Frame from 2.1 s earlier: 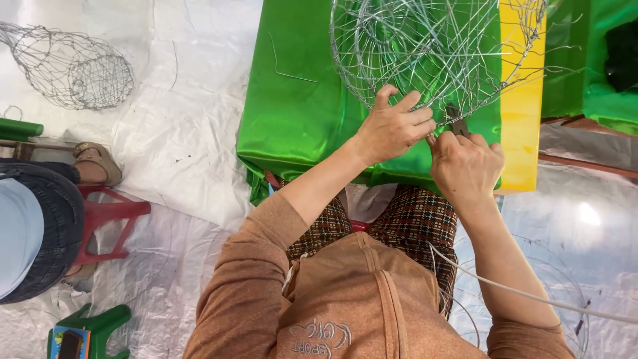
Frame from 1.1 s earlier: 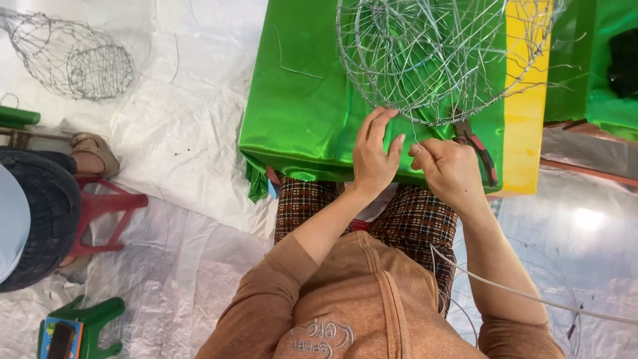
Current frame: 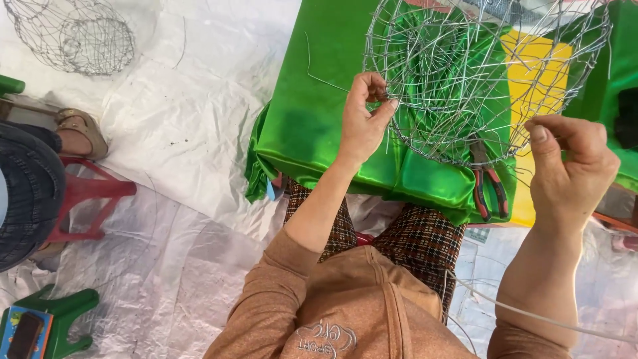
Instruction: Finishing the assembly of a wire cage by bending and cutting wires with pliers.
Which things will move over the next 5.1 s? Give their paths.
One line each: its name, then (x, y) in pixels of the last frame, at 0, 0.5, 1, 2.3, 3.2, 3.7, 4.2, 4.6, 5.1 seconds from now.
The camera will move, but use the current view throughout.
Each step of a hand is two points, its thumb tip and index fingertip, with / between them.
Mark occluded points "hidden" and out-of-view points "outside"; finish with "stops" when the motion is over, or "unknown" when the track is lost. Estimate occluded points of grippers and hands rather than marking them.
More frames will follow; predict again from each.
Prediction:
large round wire cage: (478, 75) (483, 62) (511, 51) (534, 35) (550, 38) (550, 34) (544, 38) (551, 36) (545, 38)
left hand: (395, 105)/(385, 87) (393, 104)/(388, 83) (417, 85)/(414, 53) (445, 53)/(445, 20) (464, 44)/(462, 9) (484, 26)/outside (475, 32)/outside (490, 24)/(470, 12) (481, 49)/outside
right hand: (534, 122)/(538, 122) (535, 84)/(549, 76) (462, 77)/(461, 66) (486, 22)/(483, 14) (478, 87)/(471, 74) (483, 59)/(511, 54) (511, 53)/(515, 26) (509, 43)/(504, 32) (520, 42)/(502, 25)

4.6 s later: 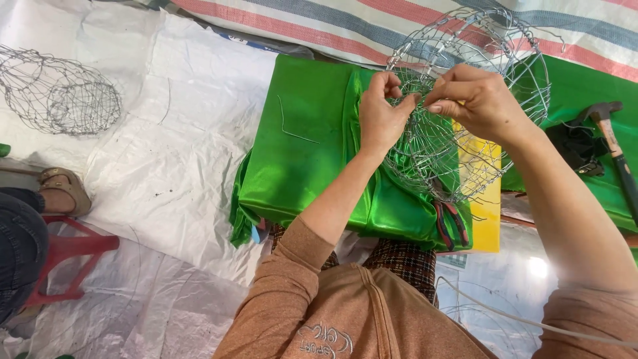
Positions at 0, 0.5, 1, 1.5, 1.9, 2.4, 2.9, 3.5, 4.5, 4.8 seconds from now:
left hand: (417, 95)/(401, 87) (415, 112)/(412, 73) (420, 112)/(411, 77) (432, 89)/(411, 75) (419, 94)/(405, 80) (413, 97)/(403, 85) (411, 102)/(401, 83) (414, 103)/(404, 84) (410, 94)/(393, 83) (414, 96)/(400, 85)
right hand: (430, 112)/(426, 102) (438, 111)/(425, 96) (434, 107)/(433, 101) (441, 112)/(448, 106) (437, 116)/(437, 95) (426, 108)/(440, 98) (432, 101)/(434, 96) (422, 114)/(426, 96) (402, 120)/(399, 116) (410, 128)/(409, 120)

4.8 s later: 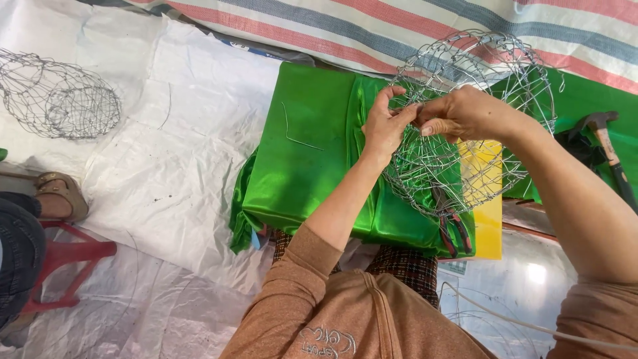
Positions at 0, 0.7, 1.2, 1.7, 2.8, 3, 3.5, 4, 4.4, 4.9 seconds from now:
large round wire cage: (469, 120) (463, 114) (465, 115) (457, 115) (467, 111) stops
left hand: (419, 103)/(405, 92) (420, 101)/(402, 88) (414, 116)/(398, 90) (395, 110)/(377, 93) (408, 111)/(397, 91) (410, 113)/(398, 91) (413, 128)/(398, 92) (423, 132)/(404, 92) (421, 131)/(393, 106) (418, 120)/(398, 127)
right hand: (417, 134)/(415, 127) (428, 105)/(454, 116) (424, 100)/(455, 112) (406, 124)/(417, 107) (426, 105)/(424, 103) (432, 103)/(428, 105) (430, 108)/(429, 106) (431, 111)/(428, 110) (447, 133)/(438, 103) (441, 123)/(438, 99)

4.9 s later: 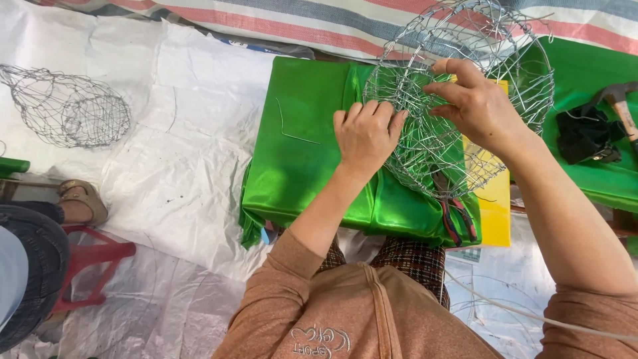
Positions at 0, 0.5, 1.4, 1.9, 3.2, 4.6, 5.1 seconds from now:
large round wire cage: (461, 97) (462, 100) (456, 103) (449, 108) (445, 112) (446, 106) (451, 107)
left hand: (406, 111)/(387, 120) (399, 91)/(381, 115) (379, 86)/(365, 102) (381, 82)/(371, 102) (361, 109)/(351, 122) (369, 123)/(360, 136) (367, 130)/(371, 112)
right hand: (434, 112)/(428, 87) (427, 98)/(426, 75) (409, 91)/(413, 67) (395, 105)/(402, 77) (383, 122)/(387, 89) (389, 134)/(379, 106) (407, 140)/(383, 100)

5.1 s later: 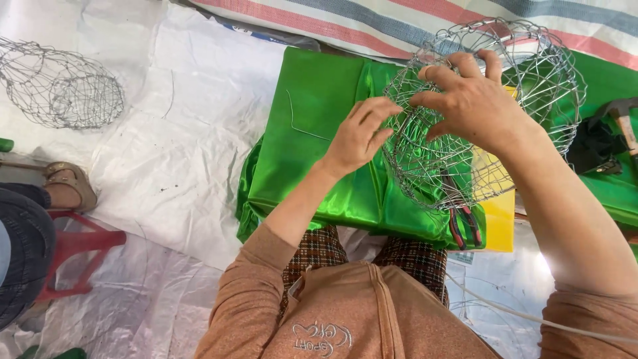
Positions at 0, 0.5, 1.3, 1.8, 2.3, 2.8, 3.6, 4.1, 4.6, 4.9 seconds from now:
large round wire cage: (482, 112) (487, 111) (483, 105) (490, 108) (467, 85) (448, 72) (460, 51) (417, 49) (422, 85) (428, 102)
green satin cloth: (366, 149) (366, 149) (366, 149) (366, 149) (366, 149) (366, 149) (375, 148) (411, 155) (415, 146) (418, 148)
left hand: (393, 129)/(400, 111) (407, 122)/(416, 115) (412, 108)/(414, 106) (418, 100)/(424, 101) (406, 103)/(411, 99) (399, 69)/(383, 34) (365, 12)/outside (323, 76)/(313, 60) (337, 115)/(327, 102) (352, 124)/(344, 113)
right hand: (431, 141)/(411, 99) (437, 138)/(418, 100) (426, 118)/(411, 79) (398, 156)/(421, 134) (394, 132)/(403, 127) (415, 146)/(414, 141) (430, 138)/(438, 122) (481, 135)/(501, 125) (466, 154)/(472, 147) (491, 183)/(508, 174)

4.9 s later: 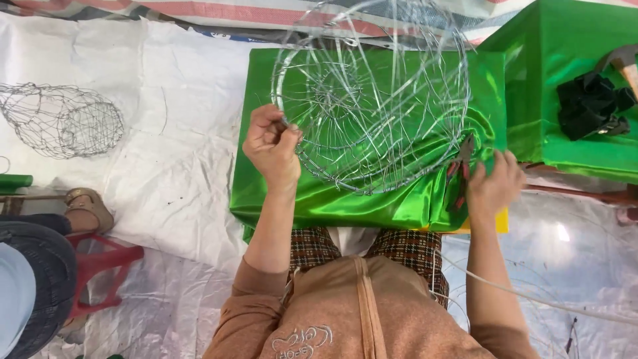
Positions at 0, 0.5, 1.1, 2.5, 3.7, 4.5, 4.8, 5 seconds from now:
large round wire cage: (371, 92) (386, 98) (373, 105) (371, 94) (381, 131) (370, 124) (360, 123) (357, 133)
red and black pliers: (462, 170) (462, 170) (522, 206) (427, 191) stops
green satin cloth: (369, 142) (371, 145) (364, 149) (395, 138) (357, 168) (351, 170) (335, 178) (335, 178)
left hand: (297, 126)/(283, 117) (294, 123)/(281, 112) (297, 124)/(287, 117) (268, 118)/(249, 124) (311, 111)/(304, 113) (295, 124)/(295, 122) (294, 134)/(294, 126) (302, 151)/(302, 134)
right hand: (477, 161)/(494, 149) (534, 211)/(542, 215) (529, 204)/(534, 215) (467, 131)/(479, 114) (437, 208)/(451, 197) (488, 178)/(497, 170) (485, 171)/(499, 161) (459, 196)/(474, 184)

